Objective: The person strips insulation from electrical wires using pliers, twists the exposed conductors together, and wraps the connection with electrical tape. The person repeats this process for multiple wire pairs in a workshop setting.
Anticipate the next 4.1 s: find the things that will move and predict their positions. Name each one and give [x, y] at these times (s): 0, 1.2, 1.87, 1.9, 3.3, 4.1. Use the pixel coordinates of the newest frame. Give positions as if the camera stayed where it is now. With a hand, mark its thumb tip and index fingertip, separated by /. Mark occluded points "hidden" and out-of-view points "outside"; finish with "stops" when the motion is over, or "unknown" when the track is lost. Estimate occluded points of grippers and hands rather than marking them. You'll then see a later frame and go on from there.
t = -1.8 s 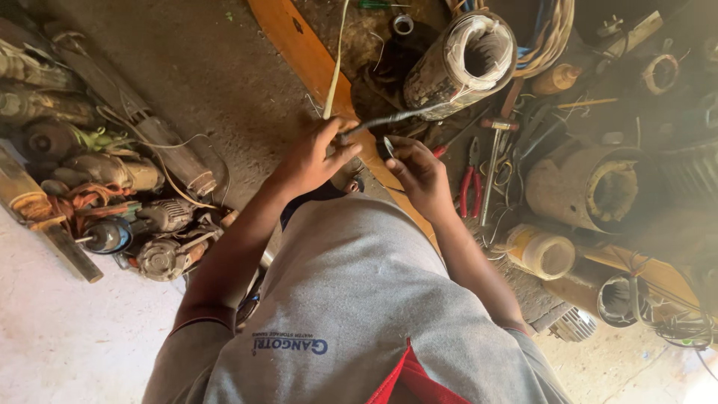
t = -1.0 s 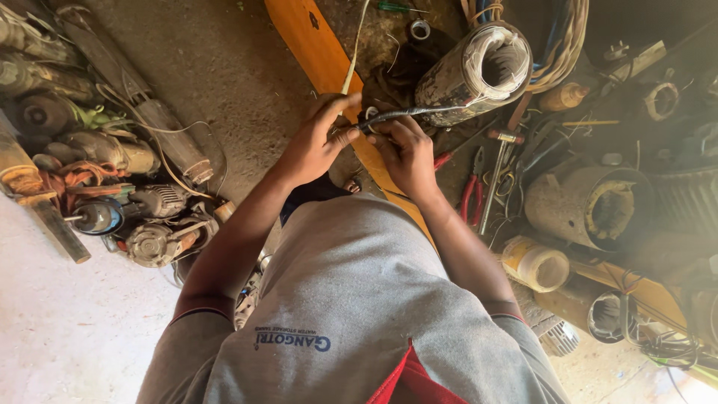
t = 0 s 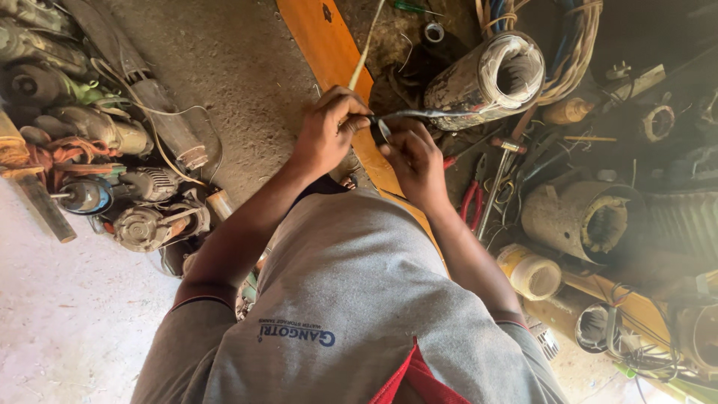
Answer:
roll of black electrical tape: [381, 131] [363, 96] [380, 119] [380, 118] [402, 159] [425, 154]
spliced cable with black taped section: [393, 114] [392, 112] [367, 122] [367, 120] [411, 140] [447, 149]
left hand: [368, 120]/[361, 115] [372, 111]/[361, 117] [367, 130]/[369, 114] [368, 130]/[369, 114] [391, 141]/[388, 126] [408, 147]/[415, 133]
right hand: [381, 150]/[385, 146] [397, 139]/[407, 135] [399, 125]/[410, 112] [399, 124]/[410, 110] [420, 158]/[432, 152] [441, 169]/[453, 169]

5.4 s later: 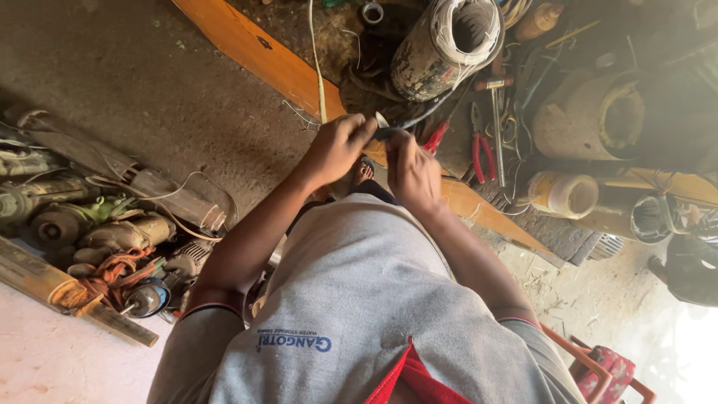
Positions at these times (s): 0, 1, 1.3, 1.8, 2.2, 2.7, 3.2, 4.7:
roll of black electrical tape: [381, 127] [394, 124] [398, 138] [391, 114] [422, 112] [395, 125] [347, 120] [370, 121]
spliced cable with black taped section: [401, 126] [383, 130] [395, 129] [388, 131] [387, 116] [358, 104] [360, 113] [382, 106]
left hand: [377, 122]/[365, 137] [386, 138]/[384, 124] [391, 118]/[377, 139] [385, 135]/[380, 132] [373, 108]/[359, 129] [339, 113]/[329, 118] [341, 113]/[330, 125] [368, 105]/[353, 121]
right hand: [393, 149]/[399, 141] [421, 131]/[429, 121] [402, 145]/[413, 138] [419, 124]/[429, 113] [407, 138]/[418, 131] [389, 133]/[399, 129] [358, 141]/[366, 135] [374, 134]/[385, 126]

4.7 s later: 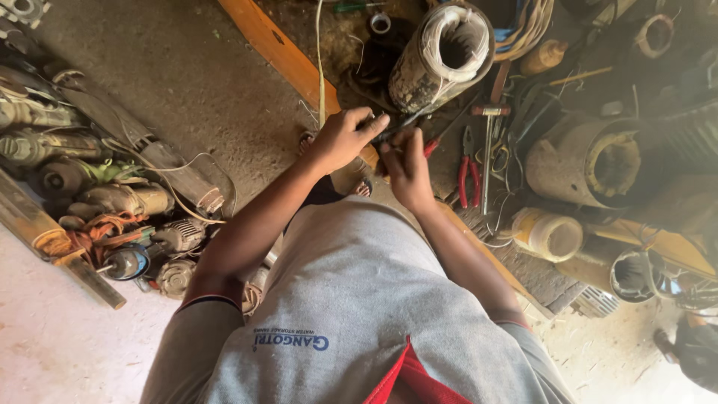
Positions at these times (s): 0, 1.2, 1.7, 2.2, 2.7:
roll of black electrical tape: [385, 137] [403, 110] [415, 118] [412, 135] [430, 131]
spliced cable with black taped section: [398, 125] [394, 119] [398, 123] [413, 118] [414, 116]
left hand: [385, 121]/[368, 134] [394, 130]/[382, 135] [394, 132]/[392, 122] [403, 118]/[392, 123] [409, 105]/[401, 120]
right hand: [386, 150]/[398, 144] [419, 122]/[428, 107] [436, 117]/[445, 108] [416, 136]/[430, 131] [430, 119]/[440, 111]

